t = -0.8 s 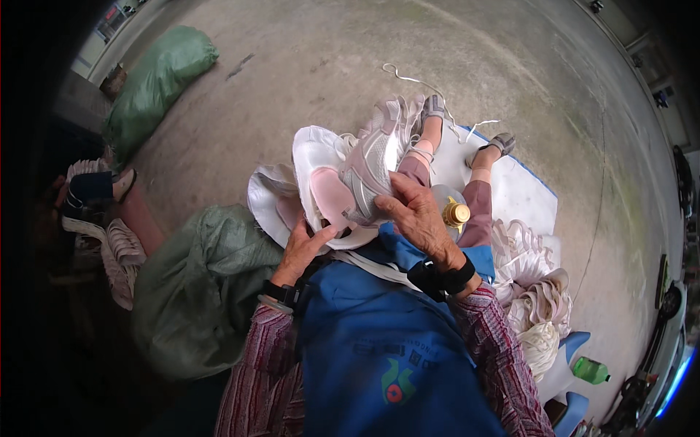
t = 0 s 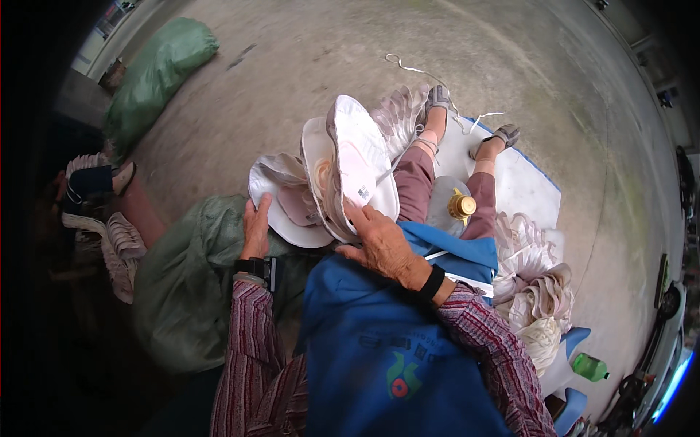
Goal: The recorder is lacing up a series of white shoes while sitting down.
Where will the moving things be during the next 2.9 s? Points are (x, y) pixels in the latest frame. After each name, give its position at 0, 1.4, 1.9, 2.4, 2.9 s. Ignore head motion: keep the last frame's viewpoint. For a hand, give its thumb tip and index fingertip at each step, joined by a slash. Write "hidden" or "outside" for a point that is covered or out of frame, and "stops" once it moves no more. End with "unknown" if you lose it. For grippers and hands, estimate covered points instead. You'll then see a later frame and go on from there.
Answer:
bundle of white and pink shoe uppers: (337, 180) (293, 193) (344, 159) (356, 131) (356, 127)
left hand: (268, 193)/(265, 192) (240, 180)/(236, 163) (348, 174)/(339, 147) (387, 159)/(377, 135) (388, 149)/(381, 132)
right hand: (346, 250)/(344, 207) (440, 206)/(439, 192) (476, 249)/(484, 228) stops

